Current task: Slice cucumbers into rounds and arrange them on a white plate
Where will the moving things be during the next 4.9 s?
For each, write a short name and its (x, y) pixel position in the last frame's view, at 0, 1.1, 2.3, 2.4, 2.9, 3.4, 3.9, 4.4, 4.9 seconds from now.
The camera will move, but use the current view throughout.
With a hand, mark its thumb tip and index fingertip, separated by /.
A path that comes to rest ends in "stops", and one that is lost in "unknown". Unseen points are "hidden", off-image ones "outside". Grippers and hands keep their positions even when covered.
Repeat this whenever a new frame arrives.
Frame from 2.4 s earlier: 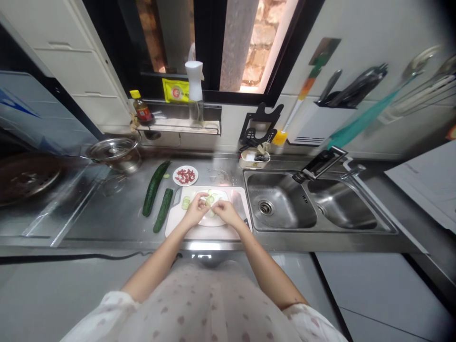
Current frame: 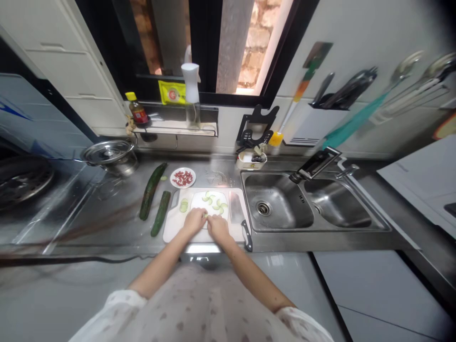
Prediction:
thin cucumber slice: (184, 205) (184, 205) (184, 204) (184, 205) (196, 201) (198, 203) stops
left hand: (205, 216)/(206, 214) (205, 217)/(207, 215) (182, 208)/(181, 206) (184, 207)/(182, 205) (194, 200)/(191, 199) (198, 199)/(195, 196) (194, 196)/(200, 202) (200, 200)/(201, 196) (201, 203)/(200, 192)
right hand: (210, 222)/(208, 221) (211, 220)/(209, 218) (218, 221)/(214, 223) (217, 220)/(214, 222) (209, 200)/(206, 199) (204, 199)/(202, 203) (206, 196)/(204, 201) (205, 201)/(204, 205) (205, 203)/(204, 207)

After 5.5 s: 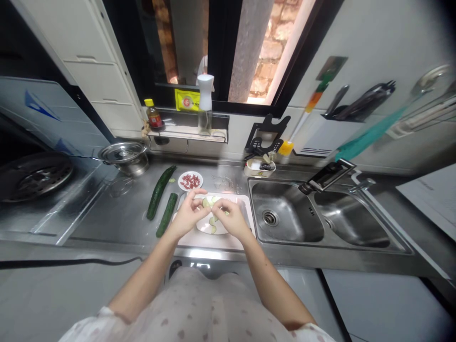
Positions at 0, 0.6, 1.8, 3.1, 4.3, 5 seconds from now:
thin cucumber slice: (207, 203) (208, 203) (213, 223) stops
left hand: (213, 209)/(207, 193) (210, 206)/(209, 201) (208, 224)/(209, 224) (206, 228)/(211, 229) (206, 229)/(212, 228) (188, 209)/(186, 206)
right hand: (214, 207)/(214, 212) (215, 205)/(216, 209) (216, 221)/(216, 223) (219, 223)/(218, 224) (221, 226)/(220, 226) (220, 223)/(217, 222)

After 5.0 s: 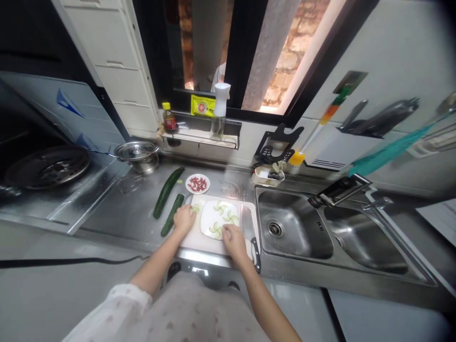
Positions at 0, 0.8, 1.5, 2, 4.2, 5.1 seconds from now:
thin cucumber slice: (195, 208) (197, 208) (199, 208) (211, 211) stops
left hand: (194, 211)/(191, 208) (194, 211)/(193, 208) (197, 209)/(197, 206) (206, 210)/(206, 204) unknown
right hand: (225, 229)/(221, 227) (224, 230)/(221, 230) (223, 228)/(220, 226) (217, 211)/(213, 206) (213, 215)/(212, 217) (211, 214)/(209, 216)

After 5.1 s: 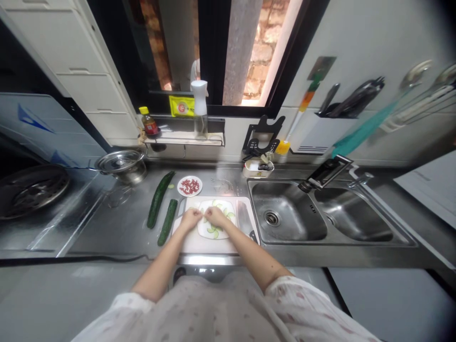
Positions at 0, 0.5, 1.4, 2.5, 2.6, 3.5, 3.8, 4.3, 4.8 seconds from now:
left hand: (201, 215)/(201, 217) (202, 214)/(199, 214) (201, 215)/(203, 210) (200, 214)/(202, 209) (201, 213)/(202, 209) (201, 212)/(201, 207) (189, 211)/(187, 208) stops
right hand: (207, 215)/(205, 217) (207, 213)/(207, 215) (206, 216)/(204, 215) (208, 216)/(205, 216) (208, 216)/(206, 216) (210, 215)/(208, 215) (223, 216)/(220, 217) (233, 226)/(229, 225) (232, 228)/(228, 226)

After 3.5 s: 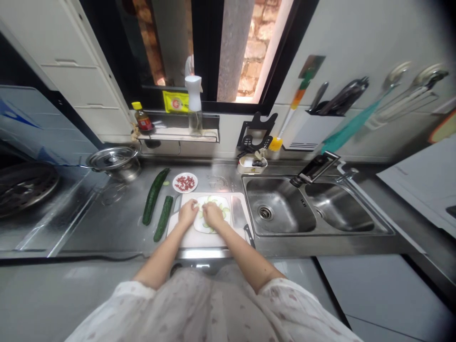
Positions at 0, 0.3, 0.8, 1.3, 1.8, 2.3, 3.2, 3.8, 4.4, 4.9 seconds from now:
thin cucumber slice: hidden (187, 206) (187, 206) (186, 206) (196, 202) (205, 205) (206, 206) (204, 205) stops
left hand: (197, 207)/(196, 203) (184, 207)/(183, 204) (186, 208)/(184, 207) (186, 207)/(185, 206) (194, 202)/(193, 201) (205, 206)/(204, 202) (202, 197)/(206, 204) (205, 206)/(203, 198) (206, 209)/(201, 198) (203, 208)/(198, 200)
right hand: (205, 210)/(203, 210) (218, 211)/(215, 211) (228, 220)/(224, 219) (227, 221)/(223, 220) (223, 211)/(219, 208) (209, 204)/(208, 203) (211, 202)/(210, 205) (209, 206)/(208, 209) (207, 207)/(207, 210) (206, 206)/(204, 208)

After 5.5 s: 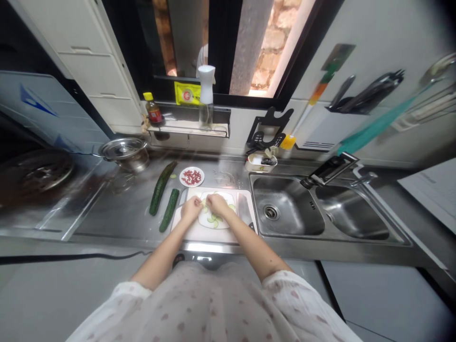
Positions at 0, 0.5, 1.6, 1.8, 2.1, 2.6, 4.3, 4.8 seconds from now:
left hand: (201, 205)/(200, 204) (201, 205)/(201, 204) (202, 210)/(205, 208) (203, 209)/(205, 209) (203, 209)/(204, 209) (203, 209)/(203, 210) (188, 178)/(187, 178) unknown
right hand: (208, 201)/(208, 203) (208, 202)/(208, 203) (211, 199)/(211, 200) (211, 204)/(211, 204) (211, 204)/(211, 205) (230, 200)/(229, 200) (240, 211)/(237, 213) (241, 211)/(237, 215)

